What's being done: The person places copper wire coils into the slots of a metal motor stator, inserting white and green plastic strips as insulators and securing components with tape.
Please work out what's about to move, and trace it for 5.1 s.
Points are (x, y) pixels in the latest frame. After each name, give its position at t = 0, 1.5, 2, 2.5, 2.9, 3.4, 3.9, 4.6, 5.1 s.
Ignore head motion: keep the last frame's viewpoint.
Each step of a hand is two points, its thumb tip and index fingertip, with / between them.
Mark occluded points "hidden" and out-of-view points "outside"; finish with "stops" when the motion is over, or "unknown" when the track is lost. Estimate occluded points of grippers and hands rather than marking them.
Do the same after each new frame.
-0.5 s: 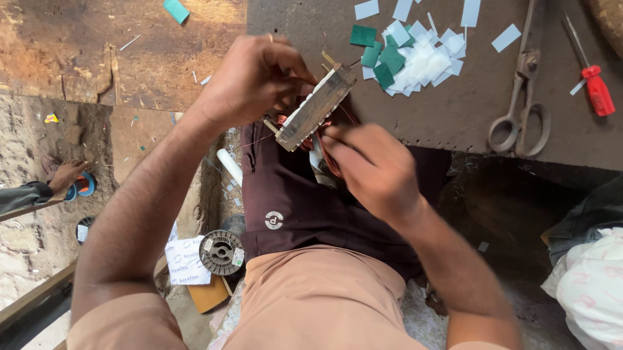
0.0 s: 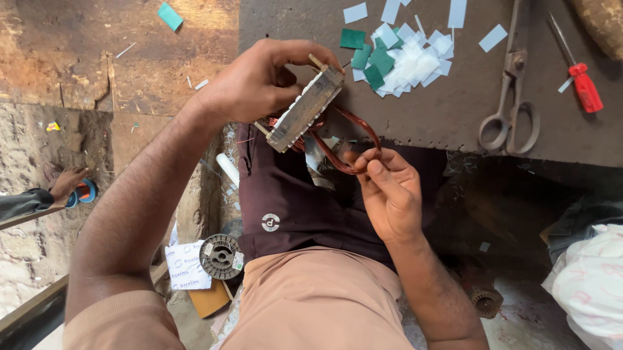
metal motor stator: (306, 109) (312, 108) (318, 102) (319, 104) (318, 107) (316, 113) (316, 118) stops
copper wire coil: (349, 141) (337, 116) (339, 108) (311, 83) (314, 83) (311, 88) (310, 93) stops
left hand: (314, 90)/(341, 64) (324, 94)/(347, 61) (335, 86)/(352, 49) (299, 93)/(283, 88) (314, 103)/(320, 91) (303, 116)/(311, 104) (301, 116)/(308, 106) (300, 111)/(304, 106) (298, 110)/(302, 110)
right hand: (374, 166)/(368, 156) (350, 145)/(341, 145) (321, 130)/(327, 122) (328, 133)/(327, 123) (323, 130)/(326, 118) stops

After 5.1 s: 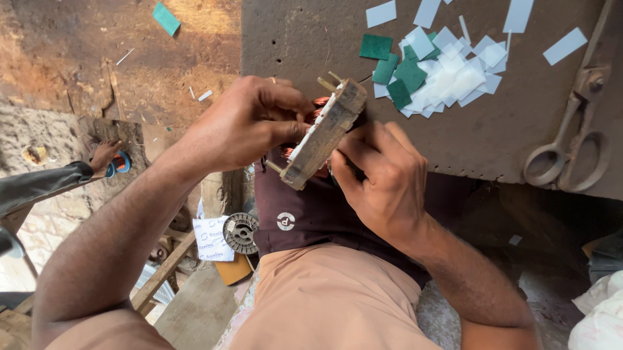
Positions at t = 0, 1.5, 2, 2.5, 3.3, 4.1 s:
metal motor stator: (324, 134) (309, 147) (323, 147) (323, 147) (321, 148) (330, 141)
copper wire coil: (317, 108) (294, 130) (311, 118) (316, 121) stops
white plastic strip: (518, 15) (518, 15) (518, 15) (518, 15) (518, 15) (541, 40)
left hand: (308, 128)/(314, 125) (300, 128)/(292, 125) (311, 134)/(305, 125) (321, 129)/(343, 91) (313, 130)/(338, 89) (331, 269)/(339, 265)
right hand: (334, 154)/(341, 145) (330, 167)/(335, 143) (331, 159)/(344, 151) (338, 156)/(339, 157) (481, 116)/(508, 89) (516, 89)/(532, 44)

